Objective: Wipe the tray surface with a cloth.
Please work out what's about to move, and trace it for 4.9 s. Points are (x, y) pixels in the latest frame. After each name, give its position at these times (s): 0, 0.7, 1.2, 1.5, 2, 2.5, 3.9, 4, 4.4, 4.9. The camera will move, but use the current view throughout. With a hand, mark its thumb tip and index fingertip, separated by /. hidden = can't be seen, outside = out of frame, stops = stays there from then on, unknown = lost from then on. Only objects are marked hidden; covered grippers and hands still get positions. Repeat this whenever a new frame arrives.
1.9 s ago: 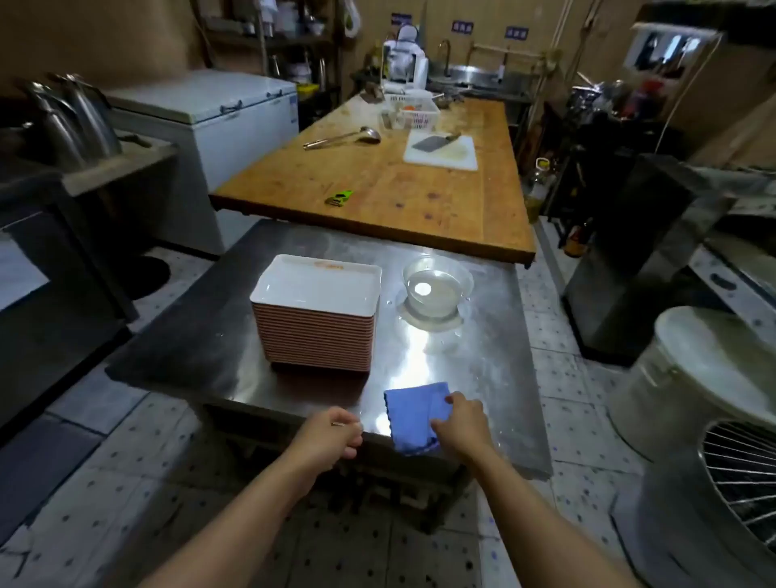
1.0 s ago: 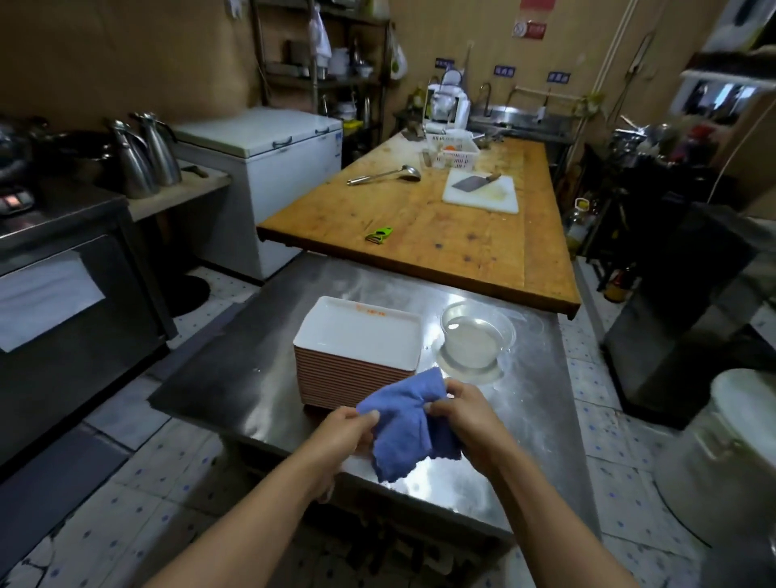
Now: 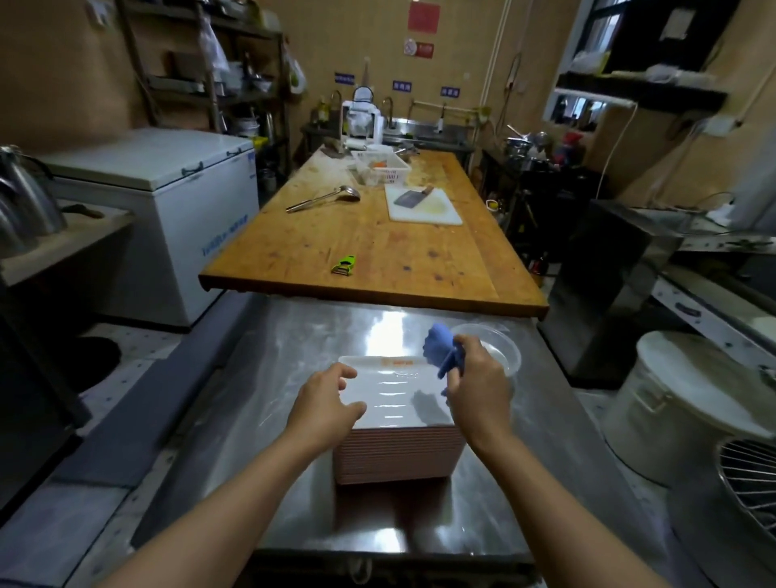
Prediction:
blue cloth: (443, 348) (426, 368) (350, 383) (351, 404) (450, 403) (430, 366) (417, 404) (444, 405) (487, 398) (508, 390)
red and white rectangular tray: (395, 392) (395, 392) (395, 392) (395, 392) (395, 392) (395, 392) (395, 392) (395, 392) (404, 390) (407, 377)
left hand: (363, 402)/(355, 371) (335, 403)/(344, 375) (336, 410)/(347, 375) (334, 411)/(347, 375) (343, 406)/(340, 374) (339, 418)/(346, 373) (335, 412)/(344, 374) (335, 411)/(342, 371) (410, 418)/(401, 406) (413, 388)/(409, 389)
right hand: (463, 366)/(454, 346) (428, 384)/(428, 367) (352, 397)/(347, 386) (359, 415)/(350, 413) (461, 415)/(454, 402) (434, 371)/(430, 364) (439, 420)/(419, 406) (464, 418)/(446, 406) (505, 409)/(492, 406) (516, 390)/(505, 385)

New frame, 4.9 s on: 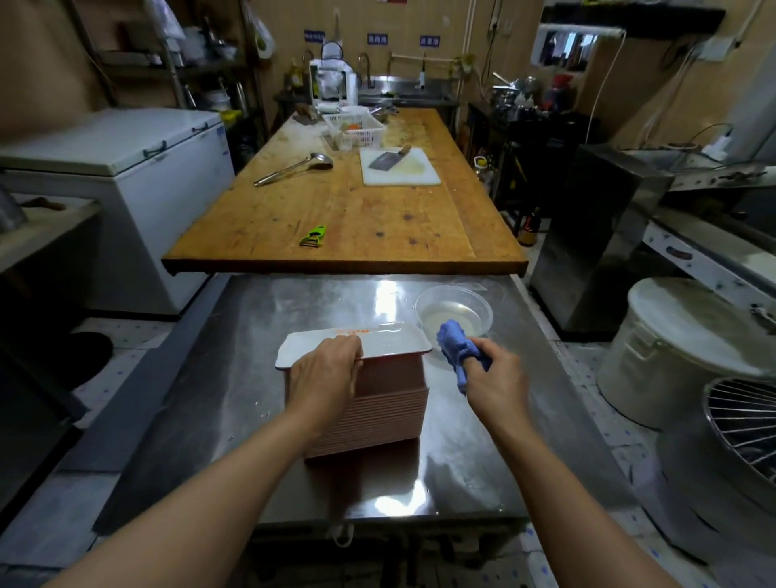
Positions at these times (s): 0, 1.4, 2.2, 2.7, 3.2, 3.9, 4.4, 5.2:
blue cloth: (458, 349) (393, 223) (414, 309) (441, 289) (410, 271) (266, 235) (352, 289) (242, 361)
red and white rectangular tray: (354, 344) (343, 326) (327, 262) (331, 297) (339, 273) (333, 274) (267, 288) (164, 391)
left hand: (357, 355)/(354, 357) (280, 304)/(295, 308) (276, 267)/(282, 257) (262, 244)/(289, 247) (276, 243)/(280, 249) (250, 253)/(262, 237) (181, 274)/(188, 263) (146, 415)/(128, 416)
right hand: (467, 348)/(456, 345) (381, 253)/(392, 199) (386, 304)/(414, 248) (421, 300)/(406, 245) (404, 313)/(399, 248) (258, 274)/(247, 209) (339, 294)/(364, 246) (256, 353)/(240, 357)

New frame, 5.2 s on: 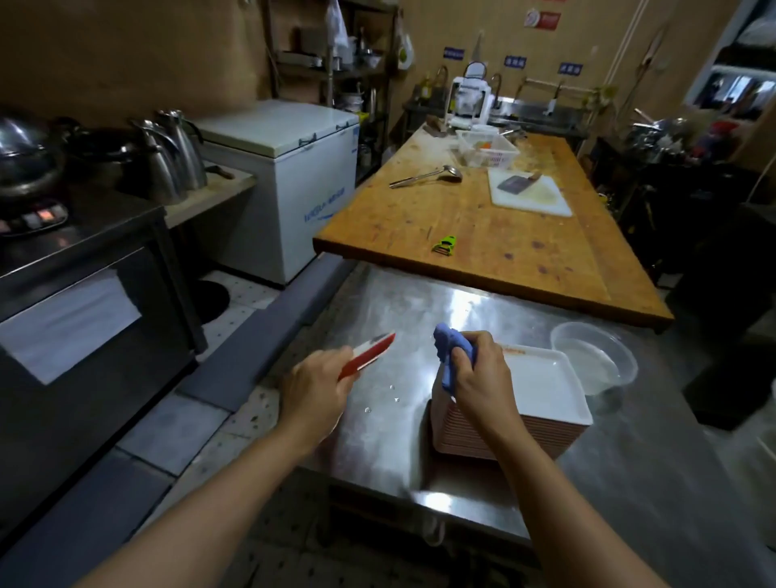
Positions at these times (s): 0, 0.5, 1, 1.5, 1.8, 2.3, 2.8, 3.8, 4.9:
blue cloth: (451, 352) (451, 364) (484, 378) (547, 372) (540, 383) (513, 356) (465, 378) (530, 360) (570, 401)
red and white rectangular tray: (361, 358) (352, 398) (346, 404) (357, 403) stops
left hand: (355, 374)/(347, 371) (352, 433)/(353, 439) (371, 459)/(354, 444) (452, 381)/(432, 354) (444, 383)/(445, 374) (441, 385)/(445, 387) (441, 387)/(455, 380) (439, 386)/(454, 381) (447, 382)/(448, 367)
right hand: (462, 347)/(454, 348) (456, 356)/(451, 350) (490, 368)/(484, 365) (551, 368)/(551, 356) (546, 394)/(547, 388) (515, 370)/(509, 355) (474, 385)/(459, 381) (533, 374)/(523, 359) (581, 420)/(558, 410)

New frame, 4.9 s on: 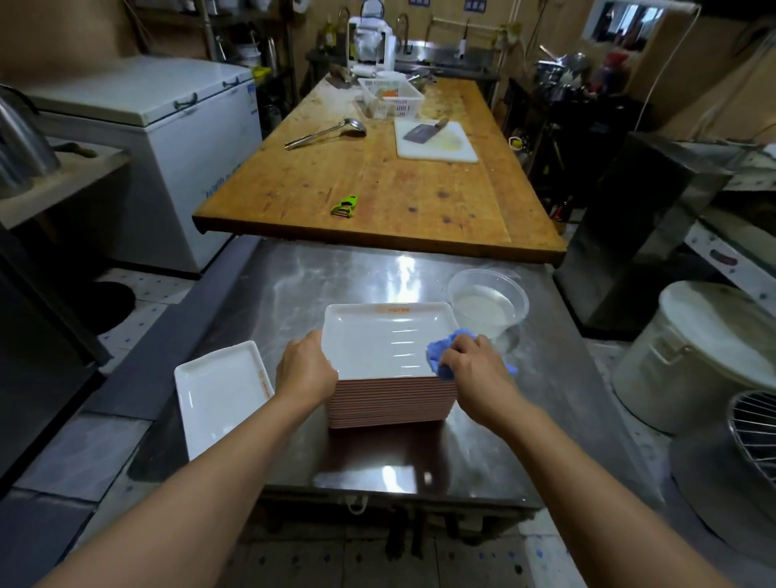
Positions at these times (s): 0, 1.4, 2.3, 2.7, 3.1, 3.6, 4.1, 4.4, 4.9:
blue cloth: (449, 353) (451, 198) (440, 237) (461, 296) (499, 281) (496, 231) (482, 237) (373, 242) (368, 205)
red and white rectangular tray: (390, 341) (398, 290) (385, 269) (379, 227) (382, 240) (381, 246) (383, 233) (398, 238) (363, 239)
left hand: (320, 357)/(325, 340) (361, 254)/(371, 265) (325, 249)/(337, 255) (320, 218)/(333, 220) (318, 173)/(288, 150) (339, 214)/(345, 176) (338, 216)/(328, 195) (343, 211)/(334, 206) (310, 215)/(299, 196)
right hand: (459, 371)/(439, 364) (457, 209)/(458, 175) (435, 239)/(465, 189) (447, 278)/(470, 248) (476, 267)/(472, 229) (488, 227)/(479, 182) (460, 283)/(476, 213) (359, 299)/(349, 232) (355, 223)/(353, 162)

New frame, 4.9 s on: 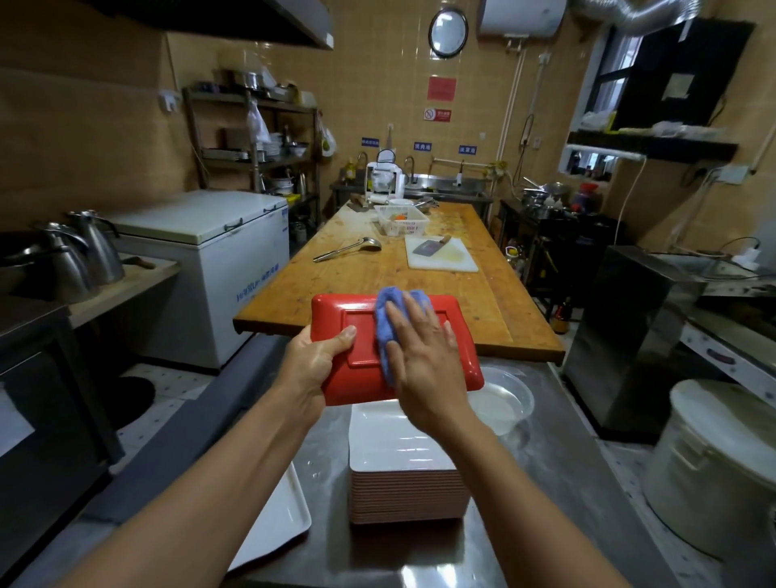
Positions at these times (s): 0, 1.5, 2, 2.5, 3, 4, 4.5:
blue cloth: (398, 323) (341, 421) (351, 412) (380, 417) (423, 414) (400, 412) (363, 439)
red and white rectangular tray: (394, 347) (246, 469) (257, 501) (259, 493) (258, 484) stops
left hand: (357, 330)/(348, 315) (239, 525)/(252, 499) (266, 539)/(270, 524) (283, 554)/(278, 506) (330, 450)/(318, 439) (350, 454)/(356, 437) (349, 457)/(356, 440)
right hand: (389, 336)/(388, 294) (349, 410)/(347, 411) (359, 404)/(356, 406) (388, 407)/(384, 406) (428, 407)/(425, 405) (408, 419)/(404, 410) (373, 438)/(357, 430)

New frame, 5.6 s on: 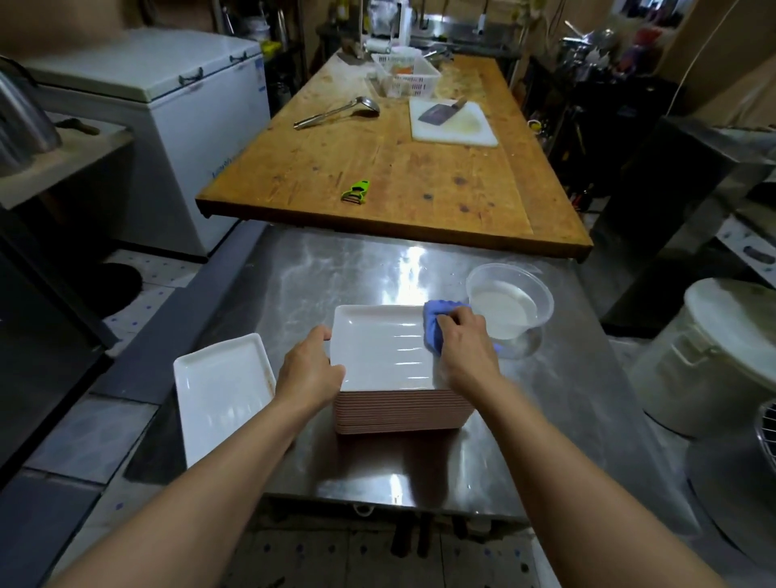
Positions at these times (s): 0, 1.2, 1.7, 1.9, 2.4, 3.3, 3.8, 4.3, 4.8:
blue cloth: (439, 324) (512, 359) (530, 355) (548, 321) (441, 218) (490, 228) (498, 313) (568, 319) (518, 247)
red and white rectangular tray: (398, 348) (412, 348) (419, 342) (447, 308) (403, 341) (413, 305) (417, 229) (424, 308) (413, 282)
left hand: (338, 362)/(334, 336) (414, 382)/(406, 371) (412, 355)/(405, 353) (409, 307)/(401, 313) (364, 294)/(371, 311) (340, 270)/(354, 276) (346, 218)/(359, 223) (381, 202)/(362, 179) (361, 262)/(353, 214)
right hand: (448, 340)/(442, 323) (523, 375)/(512, 368) (529, 361)/(525, 352) (548, 325)/(544, 329) (438, 213)/(452, 171) (483, 226)/(496, 223) (484, 278)/(517, 258) (530, 316)/(511, 269) (523, 231)/(520, 190)

